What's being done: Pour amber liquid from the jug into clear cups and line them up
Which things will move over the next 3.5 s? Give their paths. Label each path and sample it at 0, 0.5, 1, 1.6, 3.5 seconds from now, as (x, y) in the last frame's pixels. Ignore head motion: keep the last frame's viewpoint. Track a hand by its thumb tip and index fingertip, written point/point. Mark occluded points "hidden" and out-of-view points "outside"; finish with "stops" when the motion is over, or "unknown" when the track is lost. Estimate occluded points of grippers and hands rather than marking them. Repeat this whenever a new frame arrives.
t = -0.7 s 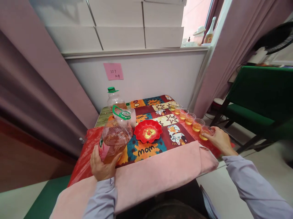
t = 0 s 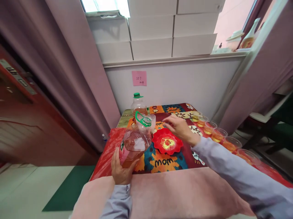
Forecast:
clear plastic cup: hidden (151, 120) (151, 114) (167, 138) (169, 133)
left hand: (137, 157)/(118, 148) (135, 157)/(116, 149) (136, 157)/(116, 149) (139, 157)/(120, 148) (122, 148)/(122, 141)
right hand: (165, 124)/(163, 123) (152, 121)/(152, 123) (151, 114)/(152, 115) (169, 139)/(168, 137) (155, 137)/(156, 126)

